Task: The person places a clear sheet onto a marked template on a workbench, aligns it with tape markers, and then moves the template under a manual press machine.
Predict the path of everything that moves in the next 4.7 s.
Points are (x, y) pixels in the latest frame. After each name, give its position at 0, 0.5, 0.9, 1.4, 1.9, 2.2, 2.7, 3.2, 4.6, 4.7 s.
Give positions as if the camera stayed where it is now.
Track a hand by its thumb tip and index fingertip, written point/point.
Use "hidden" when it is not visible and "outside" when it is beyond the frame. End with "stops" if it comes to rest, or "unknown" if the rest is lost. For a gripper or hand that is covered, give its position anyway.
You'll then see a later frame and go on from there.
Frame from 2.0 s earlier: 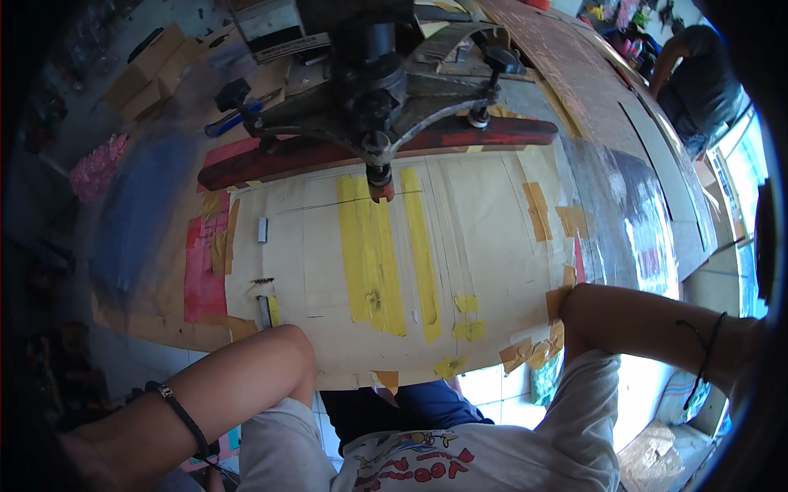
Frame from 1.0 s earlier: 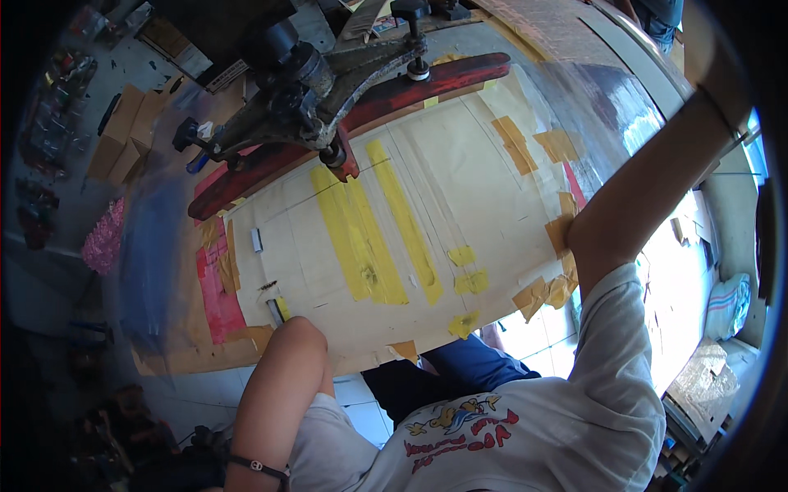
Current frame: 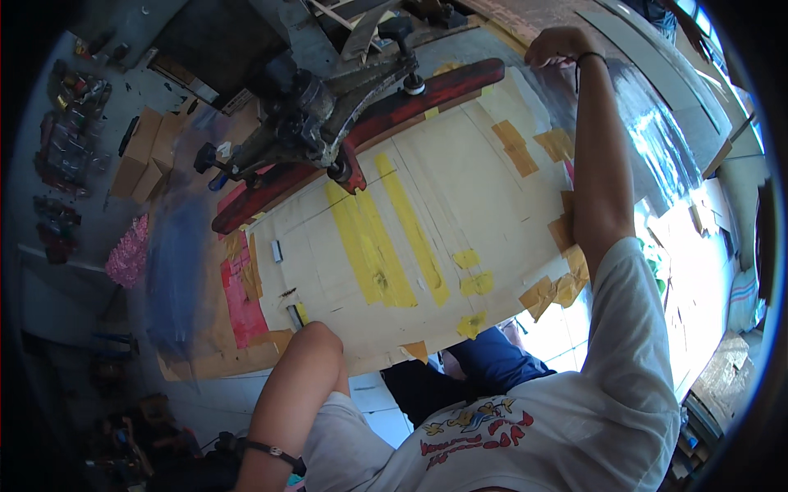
left hand: outside outside/(328, 485) (595, 264)/(614, 215) (581, 265)/(615, 217) stops
right hand: (535, 65)/(529, 59) (522, 77)/(523, 70) (516, 61)/(526, 63) (521, 56)/(531, 63) (519, 62)/(528, 64) (514, 63)/(526, 68) (514, 58)/(528, 62) (522, 39)/(542, 62) (514, 46)/(537, 62) (514, 47)/(537, 64)

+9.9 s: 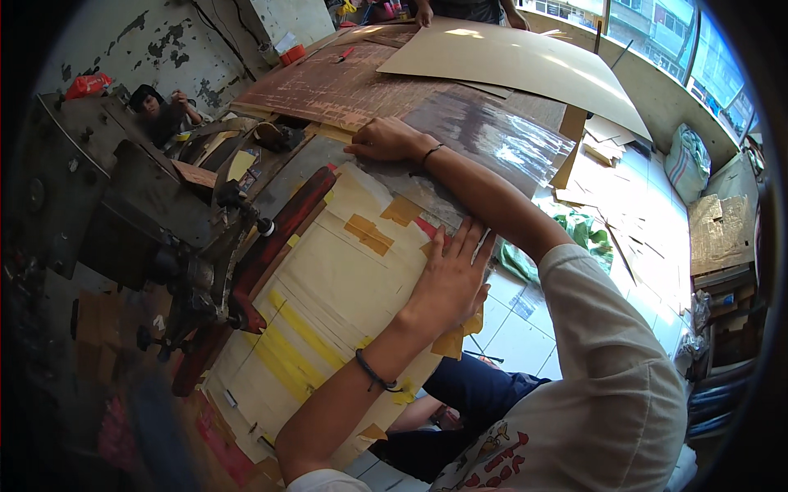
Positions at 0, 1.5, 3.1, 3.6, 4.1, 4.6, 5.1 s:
right hand: (348, 151)/(363, 149) (348, 146)/(376, 151) (357, 152)/(367, 150) (368, 152)/(366, 150) (352, 150)/(360, 145) (354, 170)/(362, 154) (348, 154)/(358, 151)

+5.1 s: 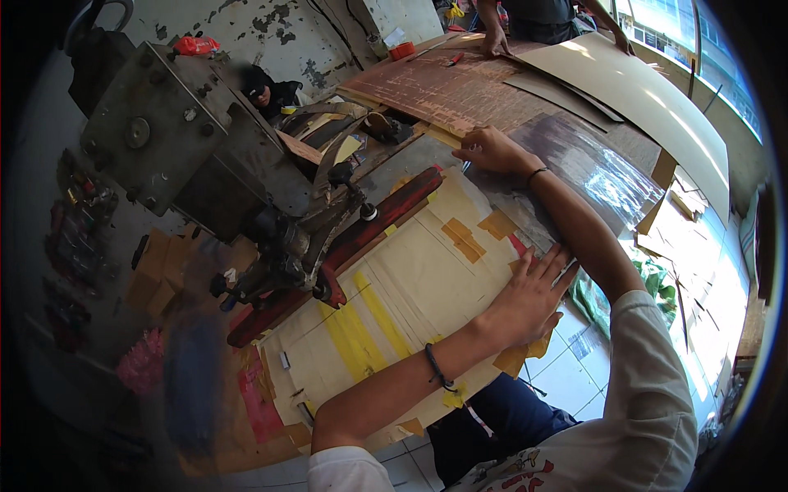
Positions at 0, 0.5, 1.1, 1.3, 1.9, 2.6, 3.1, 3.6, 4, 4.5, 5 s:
right hand: (456, 158)/(465, 156) (461, 145)/(473, 152) (458, 154)/(472, 156) (460, 153)/(475, 153) (462, 152)/(473, 150) (465, 152)/(473, 150) (464, 158)/(471, 153) (464, 163)/(467, 157) (463, 166)/(465, 158) stops

